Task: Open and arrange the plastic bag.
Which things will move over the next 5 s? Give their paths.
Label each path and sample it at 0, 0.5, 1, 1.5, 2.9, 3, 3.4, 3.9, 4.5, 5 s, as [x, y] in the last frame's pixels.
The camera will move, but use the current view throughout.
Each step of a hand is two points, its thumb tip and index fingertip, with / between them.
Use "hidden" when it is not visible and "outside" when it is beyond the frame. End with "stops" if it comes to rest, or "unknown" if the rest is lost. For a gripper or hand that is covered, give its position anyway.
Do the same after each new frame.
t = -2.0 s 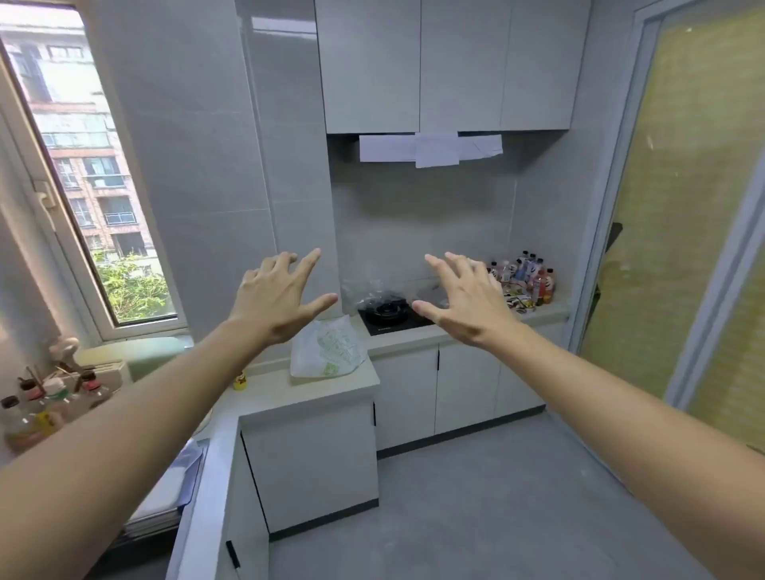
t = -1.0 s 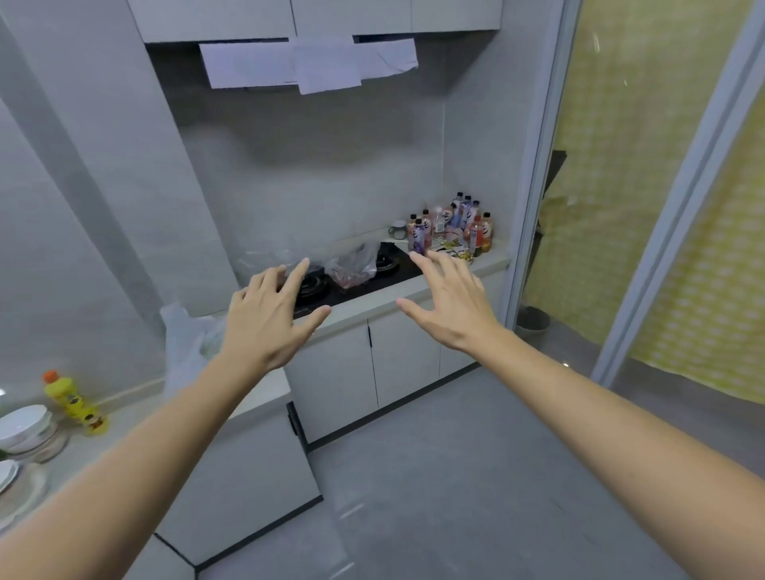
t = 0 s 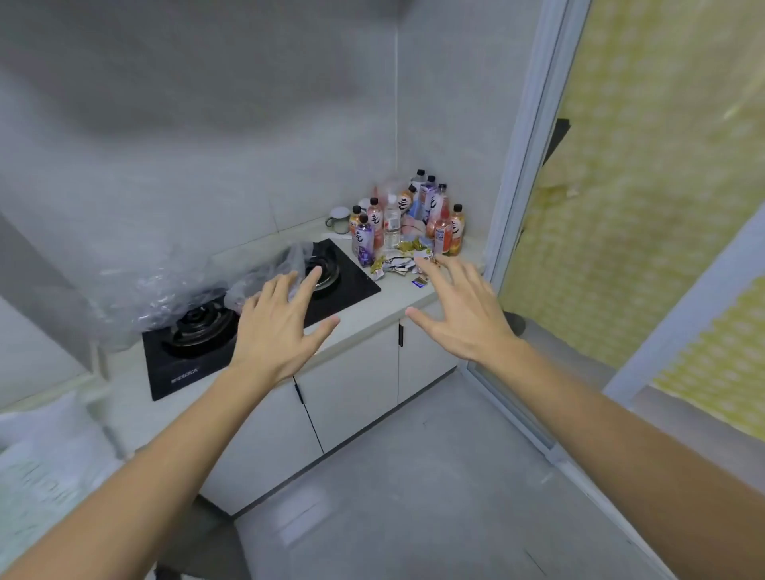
translucent plastic bag with red print: [265, 277] [265, 277] [265, 277] [265, 277] [311, 297] [311, 296] [306, 305] [313, 305] [324, 310] [337, 314]
left hand: [334, 314]/[314, 270] [351, 250]/[328, 227] [329, 241]/[303, 229] [292, 246]/[272, 238] [302, 281]/[290, 290] [304, 280]/[286, 287] [288, 265]/[258, 272] [285, 247]/[278, 266] [297, 257]/[276, 267] [307, 271]/[293, 286]
right hand: [408, 306]/[421, 256] [398, 237]/[402, 205] [359, 228]/[358, 204] [313, 240]/[312, 221] [324, 261]/[325, 259] [328, 262]/[332, 257] [305, 252]/[312, 245] [302, 240]/[311, 252] [324, 240]/[327, 243] [339, 245]/[342, 246]

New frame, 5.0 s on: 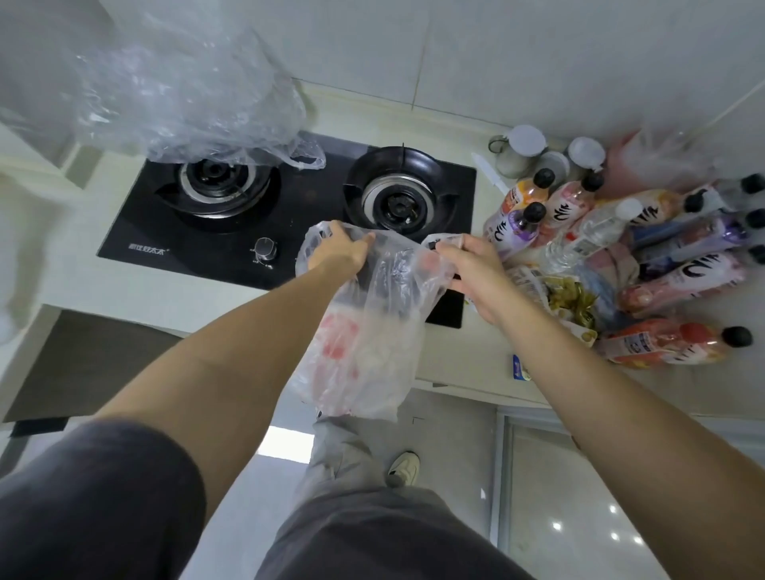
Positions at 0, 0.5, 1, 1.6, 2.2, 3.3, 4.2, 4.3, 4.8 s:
translucent plastic bag with red print: [365, 323] [370, 327] [380, 321] [470, 284] [441, 339] [408, 307] [415, 315] [414, 316] [426, 310]
left hand: [369, 233]/[341, 233] [356, 255]/[337, 237] [354, 209]/[338, 216] [430, 166]/[424, 162] [410, 321]/[383, 302] [379, 317]/[385, 269] [393, 334]/[391, 280] [394, 327]/[392, 285] [394, 303]/[404, 281]
right hand: [437, 247]/[438, 255] [438, 255]/[435, 255] [455, 268]/[455, 257] [553, 211]/[584, 159] [502, 350]/[515, 296] [469, 331]/[485, 311] [448, 348]/[421, 329] [443, 349]/[422, 322] [444, 346]/[425, 318]

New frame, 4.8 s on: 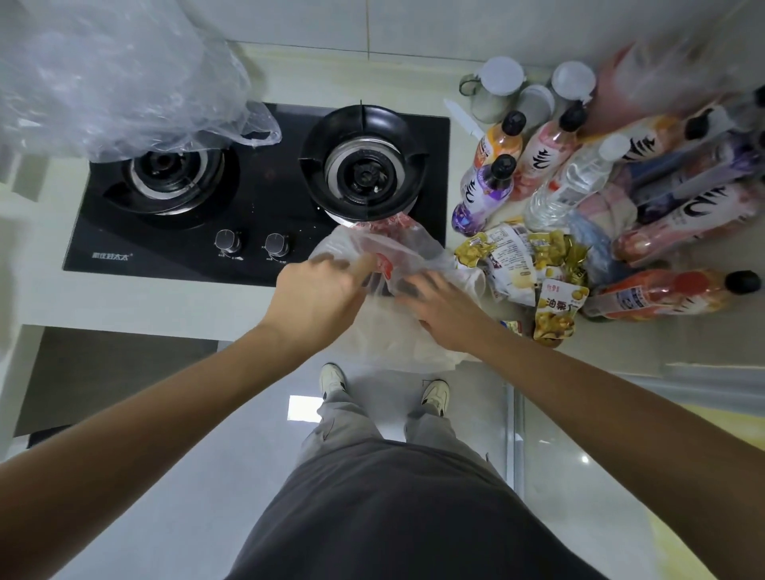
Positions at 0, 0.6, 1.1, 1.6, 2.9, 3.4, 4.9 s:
translucent plastic bag with red print: [392, 291] [388, 290] [384, 291] [381, 290] [380, 298] [372, 294] [349, 295]
left hand: [351, 290]/[359, 266] [360, 303]/[368, 272] [330, 338]/[345, 280] [330, 315]/[336, 316] [356, 289]/[344, 274] [336, 316]/[324, 278] [294, 328]/[298, 258]
right hand: [423, 322]/[400, 294] [413, 336]/[390, 323] [421, 355]/[421, 283] [435, 320]/[427, 280] [412, 320]/[415, 328] [413, 340]/[408, 273] [390, 335]/[392, 257]

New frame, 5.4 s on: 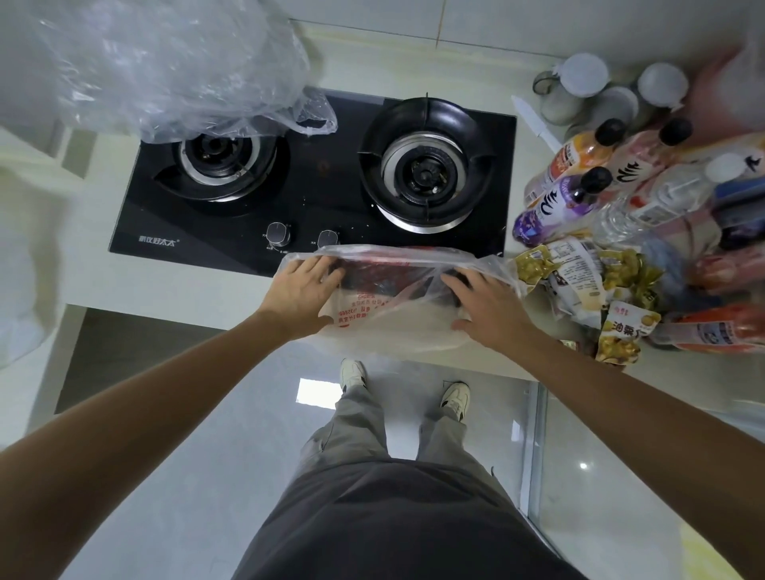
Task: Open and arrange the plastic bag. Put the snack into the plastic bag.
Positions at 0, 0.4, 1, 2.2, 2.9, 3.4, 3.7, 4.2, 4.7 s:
translucent plastic bag with red print: [394, 297] [405, 290] [368, 269] [358, 258] stops
small blue snack pack: hidden hidden hidden hidden hidden [550, 357] [525, 352] [390, 292] hidden
white and yellow snack packet: [625, 332] [625, 332] [625, 332] [625, 332] [620, 323] [621, 314] [616, 310] [428, 278] [424, 250]
left hand: [334, 325]/[341, 266] [354, 324]/[363, 246] [317, 302]/[318, 222] [508, 348]/[506, 293] [577, 380]/[580, 347] [556, 368]/[558, 348] [537, 364]/[540, 341] [393, 303]/[401, 277] [389, 267]/[400, 248]
right hand: [452, 330]/[446, 276] [449, 342]/[451, 260] [409, 326]/[410, 246] [550, 344]/[558, 302] [600, 361]/[614, 336] [622, 362]/[629, 318] [608, 355]/[621, 313] [425, 316]/[428, 287] [408, 277]/[418, 258]

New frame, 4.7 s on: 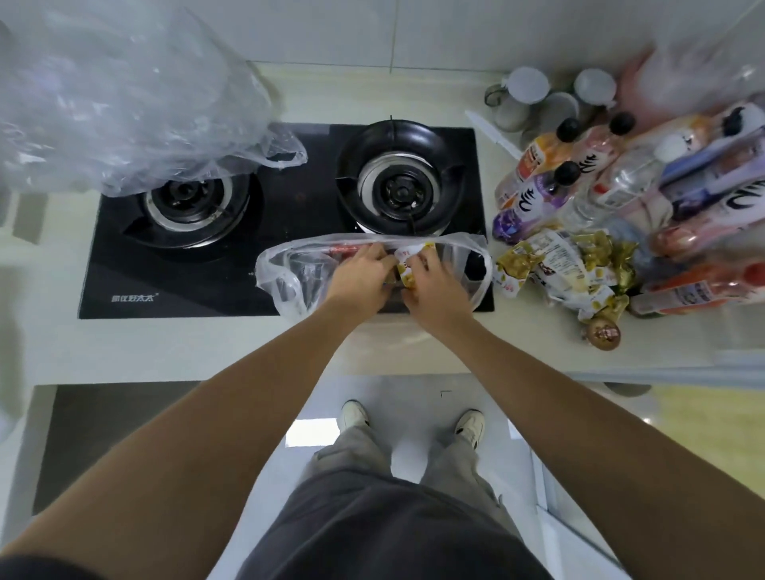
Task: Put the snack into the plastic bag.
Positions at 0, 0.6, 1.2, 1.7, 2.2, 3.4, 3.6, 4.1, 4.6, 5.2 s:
white and yellow snack packet: [412, 263] [432, 268] [419, 269] stops
round brown-lidded snack cup: [604, 334] [604, 334] [600, 333] [597, 333] [605, 330] [603, 313] [605, 312] [612, 300] [489, 295] [390, 299]
large pale yellow snack packet: [562, 263] [562, 263] [562, 263] [564, 252] [575, 255] [569, 270] [569, 274] [567, 283] [427, 315] [362, 282]
left hand: [387, 284]/[394, 264] [427, 298]/[431, 279] [570, 320]/[575, 285] [574, 293]/[584, 250] [549, 283]/[581, 258] [591, 271]/[574, 239] [584, 266]/[573, 247] [575, 285]/[579, 257] [433, 314]/[425, 289] [361, 276]/[354, 262]
right hand: [406, 291]/[412, 271] [454, 303]/[454, 283] [594, 346]/[605, 321] [597, 353]/[602, 323] [598, 349]/[609, 317] [593, 327]/[609, 300] [597, 324]/[613, 298] [602, 305]/[613, 288] [476, 310]/[486, 280] [381, 312]/[387, 281]

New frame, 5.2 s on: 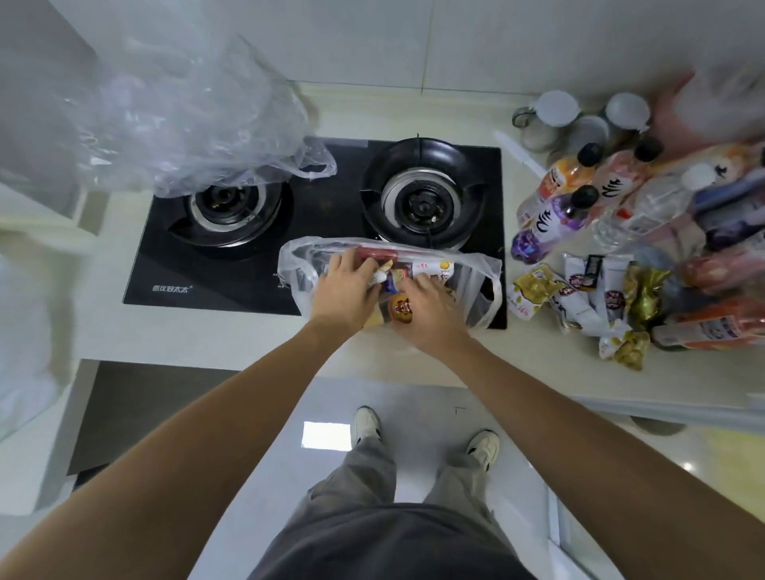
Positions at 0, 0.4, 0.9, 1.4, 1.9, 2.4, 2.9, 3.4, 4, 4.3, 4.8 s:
large pale yellow snack packet: [377, 291] [383, 283] [384, 287] [359, 299] [359, 299] [359, 299] [359, 299] [359, 299] hidden hidden hidden
slim white and brown snack packet: [577, 310] [577, 310] [577, 310] [577, 310] [582, 315] [587, 321] [602, 297] [559, 304] [371, 286] [365, 258] [367, 260]
small gold and white snack packet: [626, 347] [626, 347] [626, 347] [626, 347] [617, 343] [613, 353] [623, 351] [575, 316] [415, 297] [417, 285] [428, 285]
left hand: [375, 285]/[369, 271] [381, 279]/[377, 262] [383, 299]/[383, 272] [463, 309]/[468, 281] [587, 334]/[594, 305] [569, 330]/[586, 313] [592, 322]/[588, 317] [547, 335]/[543, 331] [383, 319]/[378, 312] [382, 310]/[379, 291] [405, 315]/[406, 292]
right hand: [391, 321]/[400, 292] [393, 321]/[405, 301] [396, 320]/[409, 303] [505, 311]/[515, 302] [619, 372]/[632, 338] [617, 374]/[622, 339] [614, 367]/[641, 341] [565, 337]/[591, 307] [410, 317]/[421, 284] [411, 303]/[422, 272] [433, 309]/[440, 285]

